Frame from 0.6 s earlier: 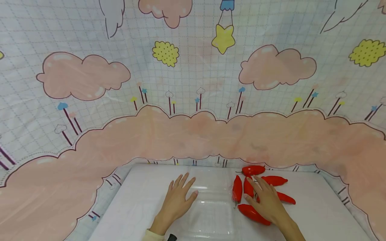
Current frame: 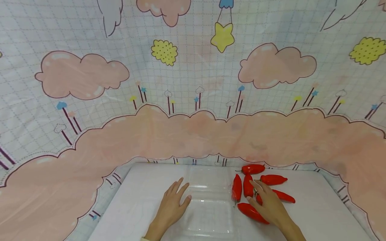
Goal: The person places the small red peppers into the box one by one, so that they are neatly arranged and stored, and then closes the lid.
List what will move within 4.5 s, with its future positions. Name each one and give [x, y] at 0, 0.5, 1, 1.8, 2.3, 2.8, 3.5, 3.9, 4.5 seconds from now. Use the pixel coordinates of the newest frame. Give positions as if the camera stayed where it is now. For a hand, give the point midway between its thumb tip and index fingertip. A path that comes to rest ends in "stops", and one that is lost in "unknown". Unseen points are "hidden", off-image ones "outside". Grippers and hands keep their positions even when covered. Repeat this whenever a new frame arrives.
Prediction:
plump red pepper: [252, 212] [252, 212] [252, 212] [252, 212] [251, 212] [251, 212] [255, 208] [254, 205] [250, 202]
left hand: [186, 190] [184, 194] [182, 199] [181, 203] stops
right hand: [244, 190] [245, 199] [247, 205] [247, 211] [246, 214] [246, 215] [250, 210] [250, 207] [244, 203]

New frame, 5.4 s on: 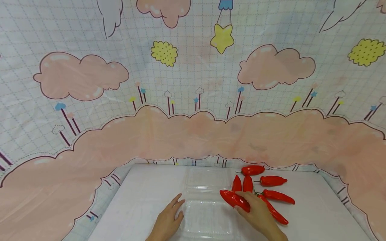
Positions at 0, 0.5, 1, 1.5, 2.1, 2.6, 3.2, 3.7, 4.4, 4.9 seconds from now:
plump red pepper: [235, 201] [227, 199] [219, 196] [212, 200] [206, 206] [203, 213] [201, 220] [201, 224] stops
right hand: [230, 202] [222, 200] [214, 195] [208, 200] [202, 206] [199, 212] [196, 220] [196, 223] [195, 217] [196, 214]

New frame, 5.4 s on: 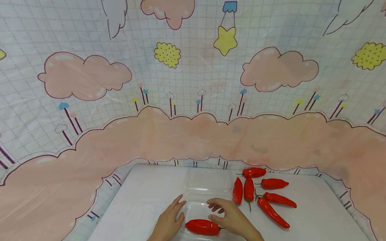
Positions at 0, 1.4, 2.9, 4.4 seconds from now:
right hand: [202, 211] [227, 207] [254, 203] [262, 206]

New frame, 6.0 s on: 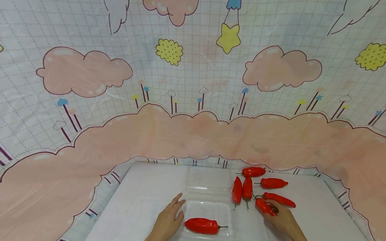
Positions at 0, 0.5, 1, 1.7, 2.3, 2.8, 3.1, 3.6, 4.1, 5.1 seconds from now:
long red pepper with curved stem: [269, 210] [268, 208] [267, 207] [265, 202] [258, 202] [252, 203] [248, 203] [243, 203] [239, 203] [228, 203]
right hand: [259, 209] [257, 204] [257, 203] [254, 197] [251, 197] [245, 194] [243, 192] [240, 190] [237, 190] [229, 192]

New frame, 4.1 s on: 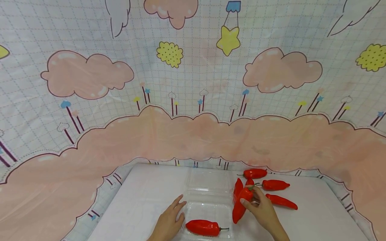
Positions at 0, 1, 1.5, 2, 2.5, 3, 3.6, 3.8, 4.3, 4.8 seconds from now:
long red pepper with curved stem: [240, 204] [229, 205] [224, 205] [217, 205] [211, 206] [209, 211] [203, 215] stops
right hand: [238, 192] [230, 193] [225, 194] [220, 195] [214, 198] [211, 203] [207, 212] [207, 214] [206, 215] [206, 211]

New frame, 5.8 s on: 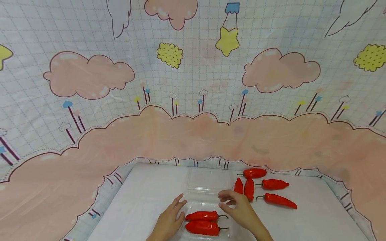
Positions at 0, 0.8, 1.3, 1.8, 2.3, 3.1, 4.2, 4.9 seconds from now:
right hand: [213, 200] [226, 194] [234, 192] [244, 191] [254, 188] [261, 192] [263, 197] [268, 198]

